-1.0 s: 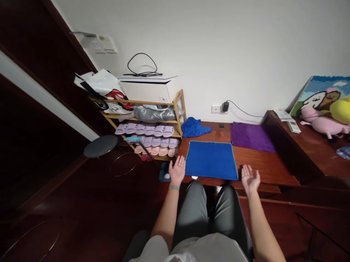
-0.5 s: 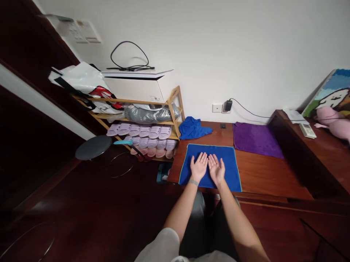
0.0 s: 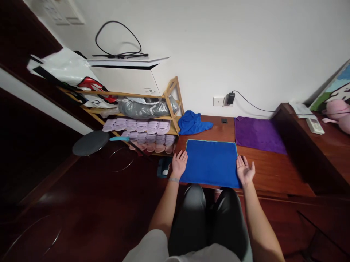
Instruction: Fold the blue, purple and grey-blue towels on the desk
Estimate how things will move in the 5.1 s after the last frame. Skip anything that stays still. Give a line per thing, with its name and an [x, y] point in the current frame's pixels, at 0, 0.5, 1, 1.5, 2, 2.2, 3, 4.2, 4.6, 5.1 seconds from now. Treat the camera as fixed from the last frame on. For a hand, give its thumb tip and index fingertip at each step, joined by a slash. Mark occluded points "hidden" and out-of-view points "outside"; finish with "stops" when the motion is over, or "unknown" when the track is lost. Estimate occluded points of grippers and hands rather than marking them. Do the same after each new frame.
square blue towel with green trim: [211, 163] [211, 163] [211, 163] [211, 163] [211, 163] [211, 163] [211, 163] [211, 163] [210, 167] [242, 193]
left hand: [176, 153]/[181, 149] [174, 159]/[180, 154] [200, 142]/[206, 139] [166, 146]/[172, 141] [196, 138]/[202, 136] [182, 137]/[187, 135] [182, 159]/[187, 153] [187, 182]/[189, 173] [178, 183]/[183, 179] [199, 162]/[196, 157]
right hand: [252, 161]/[244, 156] [259, 169]/[251, 162] [223, 143]/[218, 140] [259, 155]/[253, 150] [222, 139]/[219, 137] [237, 140]/[233, 138] [256, 170]/[247, 162] [233, 190]/[230, 181] [244, 191]/[237, 185] [329, 197]/[319, 185]

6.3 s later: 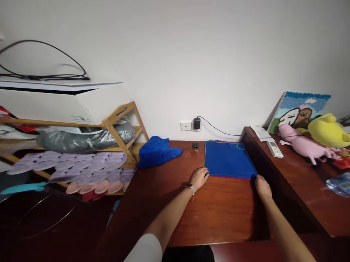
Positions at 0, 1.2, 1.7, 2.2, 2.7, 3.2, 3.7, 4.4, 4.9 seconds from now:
long bright blue towel: [156, 152] [156, 152] [154, 156] [145, 195] outside hidden hidden outside outside
left hand: [210, 174]/[211, 174] [134, 204]/[138, 196] [133, 206]/[137, 197] [132, 207]/[137, 200] outside/[179, 254] outside outside outside outside
right hand: [257, 179]/[253, 176] [177, 183]/[177, 180] [171, 158]/[173, 157] [176, 191]/[181, 181] outside unknown

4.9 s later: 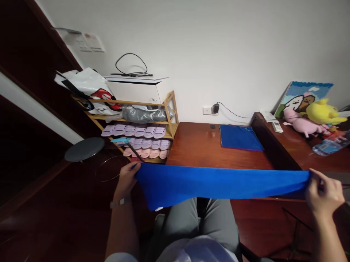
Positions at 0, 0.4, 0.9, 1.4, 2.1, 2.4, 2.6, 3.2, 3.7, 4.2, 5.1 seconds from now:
long bright blue towel: [221, 183] [213, 162] stops
left hand: [143, 163]/[143, 164] [170, 137]/[170, 141] [183, 154]/[182, 149] [180, 146]/[183, 143] [166, 143]/[171, 141] [166, 143]/[171, 140] [186, 145]/[190, 143] [163, 140]/[168, 138] [201, 152]/[205, 151] [166, 144]/[167, 142] [162, 160]/[165, 157]
right hand: [311, 174]/[311, 168] [264, 144]/[263, 143] [232, 162]/[232, 157] [224, 152]/[224, 150] [258, 156]/[252, 153] [251, 152]/[246, 150] [224, 148]/[219, 147] [258, 154]/[253, 151] [217, 155]/[212, 153] [261, 154]/[256, 151] [267, 168]/[260, 164]

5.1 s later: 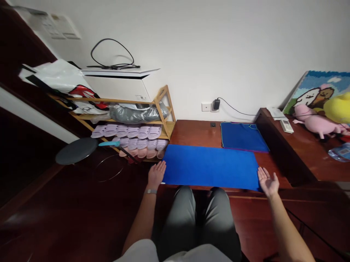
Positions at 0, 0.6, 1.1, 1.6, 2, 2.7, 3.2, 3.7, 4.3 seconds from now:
left hand: [157, 165]/[160, 160] [173, 167]/[177, 162] [175, 164]/[179, 159] [165, 167]/[167, 161] [189, 152]/[193, 149] [169, 148]/[171, 144] [175, 151]/[178, 149] [184, 156]/[187, 153] [155, 164]/[158, 158]
right hand: [273, 173]/[265, 168] [236, 170]/[231, 167] [250, 170]/[245, 164] [261, 173]/[255, 168] [230, 155]/[225, 152] [254, 156]/[251, 152] [243, 158]/[240, 155] [236, 161]/[231, 156] [266, 168]/[262, 164]

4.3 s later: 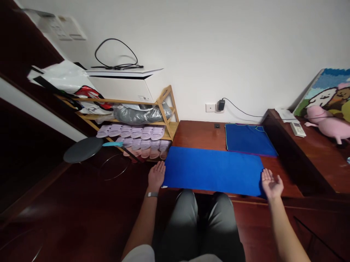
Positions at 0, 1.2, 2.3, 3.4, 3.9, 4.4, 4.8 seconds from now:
long bright blue towel: [214, 170] [214, 170] [214, 169] [184, 176] [170, 162] [217, 178] [201, 168]
left hand: [158, 166]/[160, 160] [164, 151]/[166, 148] [263, 196]/[264, 197] [156, 185]/[157, 187] [139, 172]/[139, 169] [178, 178]/[177, 170] [176, 172]/[176, 173]
right hand: [274, 175]/[269, 169] [258, 159]/[259, 158] [257, 151]/[260, 153] [171, 151]/[170, 150] [203, 137]/[205, 133] [249, 127]/[247, 122] [197, 134]/[195, 131]

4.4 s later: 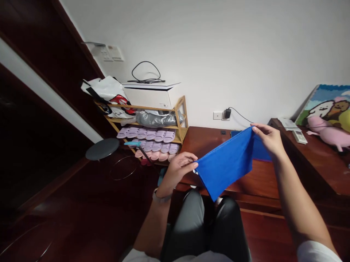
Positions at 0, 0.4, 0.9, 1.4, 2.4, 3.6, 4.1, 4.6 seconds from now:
long bright blue towel: [227, 163] [210, 165] stops
left hand: [197, 163]/[195, 158] [188, 168]/[188, 169] [190, 170]/[192, 167] [201, 161]/[202, 157] [193, 144]/[193, 142] [211, 161]/[216, 158] [195, 162]/[199, 158] [180, 165]/[181, 160]
right hand: [252, 128]/[251, 125] [206, 136]/[204, 134] [224, 173]/[225, 167] [234, 157]/[230, 154] [236, 152]/[230, 149] [234, 165]/[229, 162] [231, 167]/[225, 163] [238, 172]/[234, 168]

